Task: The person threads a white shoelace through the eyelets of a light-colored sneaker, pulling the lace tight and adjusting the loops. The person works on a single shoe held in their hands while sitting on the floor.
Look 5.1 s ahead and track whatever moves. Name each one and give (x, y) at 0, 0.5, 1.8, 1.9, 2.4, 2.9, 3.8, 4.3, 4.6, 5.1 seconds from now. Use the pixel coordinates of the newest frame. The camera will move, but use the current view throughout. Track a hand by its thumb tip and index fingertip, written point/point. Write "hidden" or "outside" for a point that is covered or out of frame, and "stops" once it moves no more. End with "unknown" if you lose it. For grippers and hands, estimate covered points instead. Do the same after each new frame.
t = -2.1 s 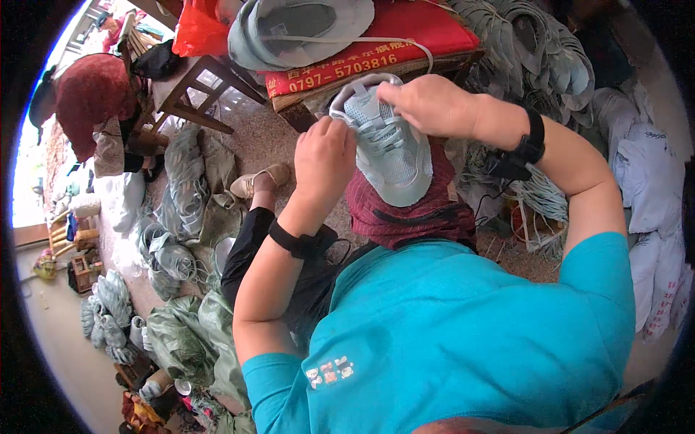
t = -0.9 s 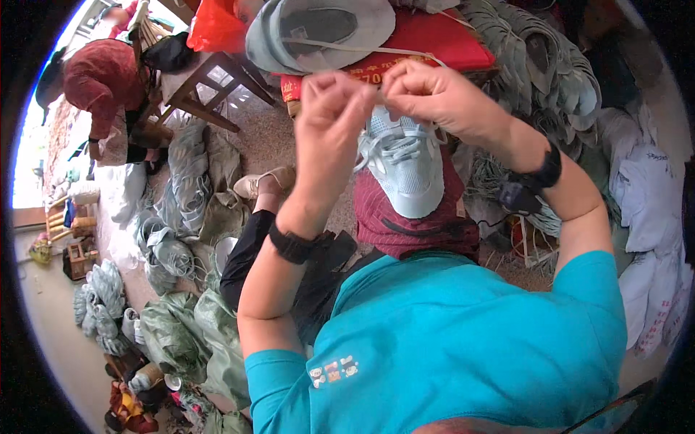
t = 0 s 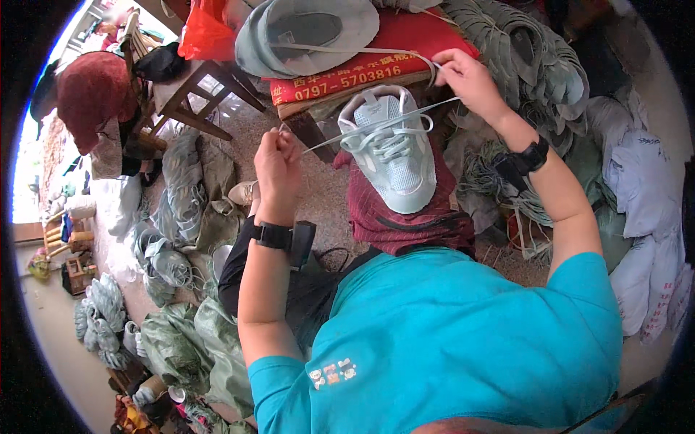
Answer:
pale blue sneaker upper: (391, 150) (390, 150) (395, 152) (395, 153) (397, 155) (413, 145) (440, 149) (416, 209) stops
pale flat shoelace: (386, 132) (386, 138) (388, 135) (389, 135) (393, 132) (408, 133) (408, 133) (408, 133) hidden hidden
pale blue sneaker upper: hidden hidden hidden hidden hidden (357, 166) (333, 202) (270, 271) (285, 203) (380, 135)
left hand: (275, 128)/(283, 137) (343, 139)/(348, 144) (345, 135)/(343, 130) (350, 132)/(347, 129) (368, 96)/(372, 105) (346, 170)/(340, 172) (332, 176)/(331, 183) (280, 199)/(276, 250) (183, 117)/(251, 98) (354, 118)/(324, 83)
right hand: (441, 70)/(434, 63) (416, 108)/(411, 106) (401, 109)/(410, 108) (396, 103)/(401, 108) (369, 66)/(371, 68) (412, 95)/(403, 78) (445, 99)/(430, 81) (338, 176)/(307, 135) (320, 179)/(299, 166) (407, 106)/(396, 104)

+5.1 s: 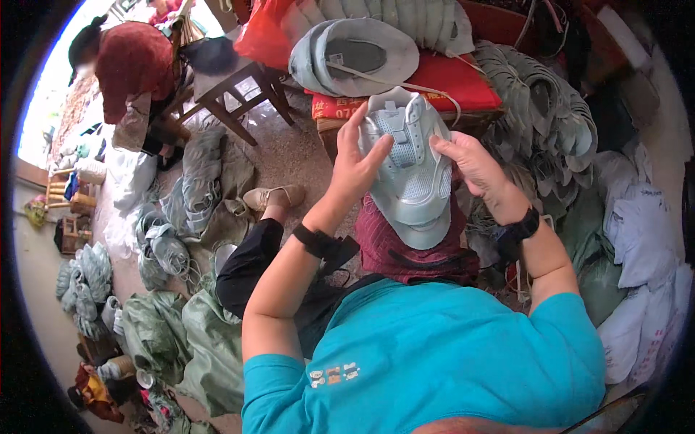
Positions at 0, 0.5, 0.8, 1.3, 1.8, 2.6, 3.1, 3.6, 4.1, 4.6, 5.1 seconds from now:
pale blue sneaker upper: (407, 161) (425, 169) (422, 168) (429, 170) (428, 172) (430, 165) (430, 165) (424, 171) stops
pale flat shoelace: hidden hidden hidden hidden hidden (458, 189) (427, 197) (428, 173) stops
left hand: (386, 142)/(364, 106) (432, 178)/(411, 129) (427, 188)/(397, 134) (427, 198)/(392, 139) (425, 195)/(391, 140) (391, 218)/(392, 221) (430, 205)/(426, 215) (413, 187)/(417, 174) (407, 189)/(418, 174) (410, 192)/(419, 175) (415, 187)/(412, 176)
right hand: (433, 139)/(423, 137) (434, 129)/(427, 118) (427, 151)/(437, 124) (494, 229)/(498, 227) (501, 226)/(505, 228) (519, 167)/(515, 168) (442, 199)/(431, 191) (440, 175)/(443, 170) (439, 175)/(443, 169) (437, 176)/(438, 169) (433, 173)/(436, 170)

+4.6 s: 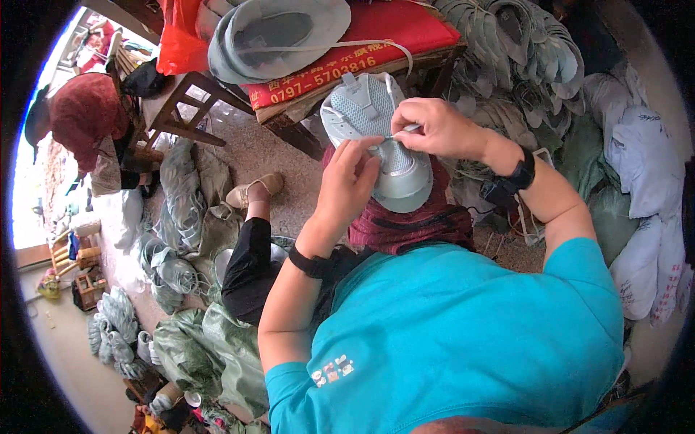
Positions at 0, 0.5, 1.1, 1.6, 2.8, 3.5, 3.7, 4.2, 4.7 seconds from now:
pale flat shoelace: (389, 138) (385, 140) (381, 144) (378, 140) (337, 154) (384, 136) stops
left hand: (374, 162)/(379, 142) (379, 155)/(373, 143) (288, 154)/(286, 150) (377, 152)/(374, 139) (179, 236)/(183, 233) (236, 166)/(245, 165) (266, 168)/(276, 172) (336, 151)/(347, 148) (361, 157)/(364, 165)
right hand: (400, 138)/(400, 130) (394, 136)/(397, 131) (395, 143)/(390, 138) (388, 139)/(387, 132) (411, 133)/(407, 135) (499, 108)/(490, 103) (539, 124)/(538, 119) (461, 110)/(454, 114) (411, 119)/(410, 122)

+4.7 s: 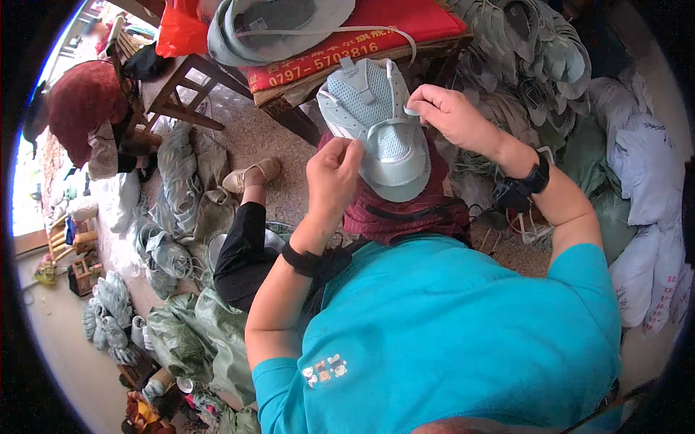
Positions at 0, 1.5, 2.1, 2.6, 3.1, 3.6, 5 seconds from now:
pale flat shoelace: (386, 123) (384, 123) (380, 125) (378, 126) (383, 117) (384, 114) (420, 65)
left hand: (358, 142)/(361, 151) (367, 144)/(358, 145) (359, 142)/(353, 126) (366, 128)/(358, 125) (373, 110)/(360, 114) (378, 87)/(367, 92) (413, 141)/(432, 115)
right hand: (412, 106)/(411, 109) (411, 124)/(407, 117) (406, 121)/(385, 102) (403, 121)/(392, 104) (405, 118)/(396, 104) (396, 113)/(402, 103) unknown

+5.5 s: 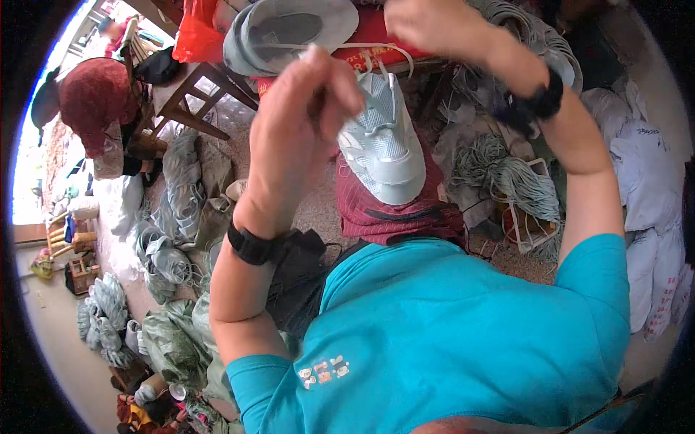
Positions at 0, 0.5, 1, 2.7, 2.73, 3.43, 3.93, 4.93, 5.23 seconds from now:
pale blue sneaker upper: (380, 136) (368, 143) (365, 142) (380, 135) stops
pale flat shoelace: (375, 114) (360, 105) (357, 87) (406, 113) (404, 112) (403, 112) (404, 117) (373, 128) (376, 129)
left hand: (316, 65)/(344, 104) (306, 48)/(343, 73) (302, 48)/(342, 68) (368, 149)/(365, 141) (370, 152)/(368, 144) (361, 149)/(364, 140) (346, 143)/(336, 139) (292, 143)/(304, 146) (341, 133)/(355, 141)
right hand: (387, 30)/(384, 27) (373, 140)/(377, 129) (360, 141)/(367, 137) (536, 38)/(529, 35) (534, 37)/(527, 34) (536, 23)/(528, 17) (586, 24)/(580, 18) (399, 112)/(401, 116) (401, 119)/(405, 117)

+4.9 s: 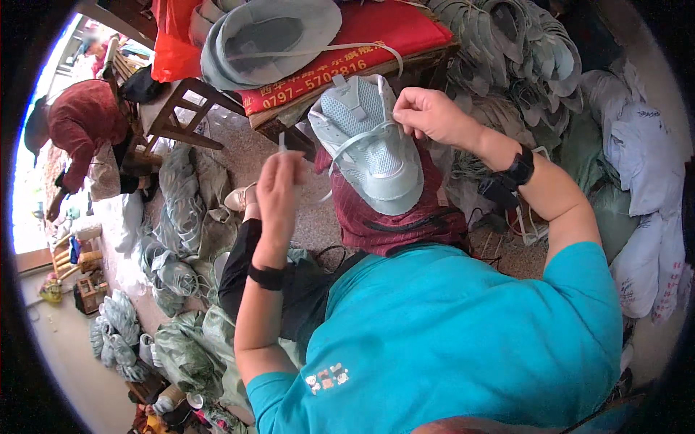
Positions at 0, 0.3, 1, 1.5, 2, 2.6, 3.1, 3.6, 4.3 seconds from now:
pale blue sneaker upper: (369, 141) (370, 143) (368, 144) (371, 143) (372, 143) (370, 143) (369, 160) (377, 141) (371, 147)
pale flat shoelace: (367, 133) (370, 134) (370, 136) (375, 133) (369, 135) (365, 134) (326, 164) (369, 133) (388, 93)
left hand: (283, 155)/(297, 156) (333, 142)/(349, 149) (344, 147)/(338, 160) (355, 152)/(347, 153) (338, 155)/(336, 134) (348, 123)/(349, 133) (289, 105)/(297, 112) (345, 147)/(339, 139) (389, 125)/(400, 113)
right hand: (394, 114)/(396, 118) (396, 121)/(400, 118) (400, 117)/(395, 110) (400, 116)/(377, 109) (400, 122)/(392, 111) (366, 109)/(376, 113) (320, 136)/(322, 146) unknown

